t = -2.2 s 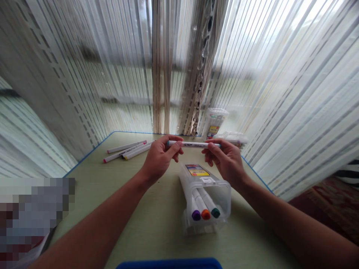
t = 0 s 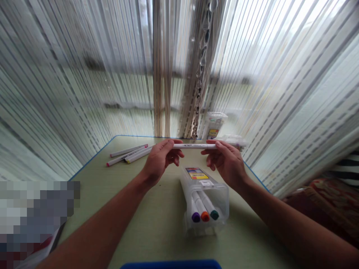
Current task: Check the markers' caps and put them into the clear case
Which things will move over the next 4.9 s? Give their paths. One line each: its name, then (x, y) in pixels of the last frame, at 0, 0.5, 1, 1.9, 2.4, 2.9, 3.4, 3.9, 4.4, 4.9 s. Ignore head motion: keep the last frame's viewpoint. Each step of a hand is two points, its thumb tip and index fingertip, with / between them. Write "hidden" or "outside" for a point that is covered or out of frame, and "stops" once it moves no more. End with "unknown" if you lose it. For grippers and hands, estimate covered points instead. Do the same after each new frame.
left hand: (176, 141)/(182, 144) (185, 147)/(184, 146) (187, 149)/(184, 148) (182, 144)/(184, 146) (178, 141)/(183, 144) (176, 140)/(182, 144) (176, 140)/(182, 143) (177, 140)/(182, 144) (185, 147)/(183, 145) (187, 150)/(184, 148)
right hand: (215, 143)/(208, 143) (210, 145)/(207, 146) (205, 149)/(205, 148) (209, 145)/(206, 146) (211, 143)/(206, 144) (214, 142)/(206, 143) (215, 143)/(206, 144) (214, 142)/(207, 143) (208, 147)/(206, 145) (206, 149)/(205, 148)

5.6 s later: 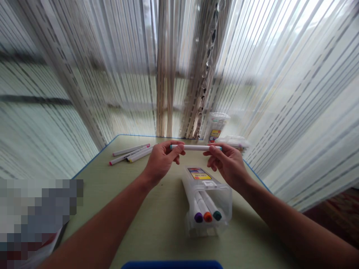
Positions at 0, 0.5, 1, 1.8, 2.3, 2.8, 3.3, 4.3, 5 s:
left hand: (187, 145)/(186, 145) (183, 143)/(184, 143) (178, 140)/(183, 142) (178, 140)/(183, 142) (184, 144)/(184, 144) (189, 148)/(186, 147) (189, 147)/(185, 147) (183, 143)/(185, 144) (179, 141)/(184, 144)

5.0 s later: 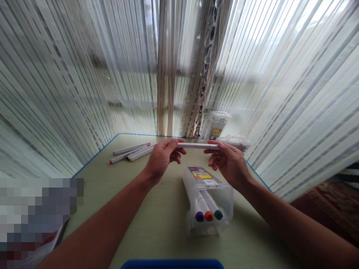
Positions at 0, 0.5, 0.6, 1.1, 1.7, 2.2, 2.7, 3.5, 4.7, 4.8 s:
left hand: (180, 140)/(185, 143) (181, 140)/(185, 142) (182, 140)/(185, 142) (188, 146)/(186, 143) (189, 148)/(187, 145) (186, 144)/(186, 143) (182, 141)/(185, 142) (180, 139)/(185, 142) (189, 147)/(184, 144) (189, 147)/(185, 144)
right hand: (216, 143)/(209, 143) (217, 142)/(210, 143) (217, 142)/(209, 144) (211, 146)/(209, 144) (211, 147)/(210, 146) (213, 145)/(210, 146) (215, 144)/(209, 144) (217, 144)/(209, 143) (209, 148)/(208, 145) (209, 149)/(208, 145)

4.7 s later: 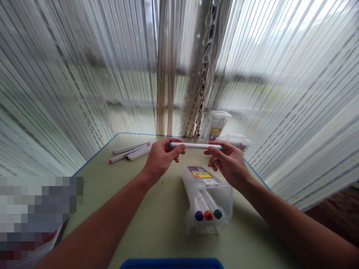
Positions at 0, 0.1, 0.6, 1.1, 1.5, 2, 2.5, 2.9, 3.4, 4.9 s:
left hand: (189, 147)/(184, 144) (189, 146)/(184, 144) (188, 145)/(185, 146) (186, 142)/(184, 145) (183, 140)/(185, 143) (180, 137)/(184, 142) (183, 138)/(184, 141) (187, 144)/(184, 145) (189, 147)/(186, 146) (180, 142)/(183, 142)
right hand: (209, 148)/(208, 144) (209, 148)/(208, 145) (209, 148)/(208, 147) (213, 144)/(209, 145) (215, 143)/(209, 144) (216, 142)/(209, 143) (217, 141)/(210, 142) (212, 144)/(210, 144) (210, 146)/(210, 147) (216, 143)/(211, 144)

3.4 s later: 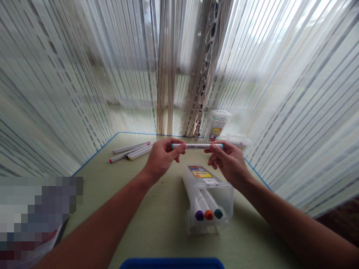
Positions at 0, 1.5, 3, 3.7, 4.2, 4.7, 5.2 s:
left hand: (189, 146)/(186, 145) (180, 141)/(184, 141) (178, 139)/(183, 141) (178, 139)/(183, 141) (178, 139)/(183, 141) stops
right hand: (210, 146)/(210, 146) (216, 143)/(211, 143) stops

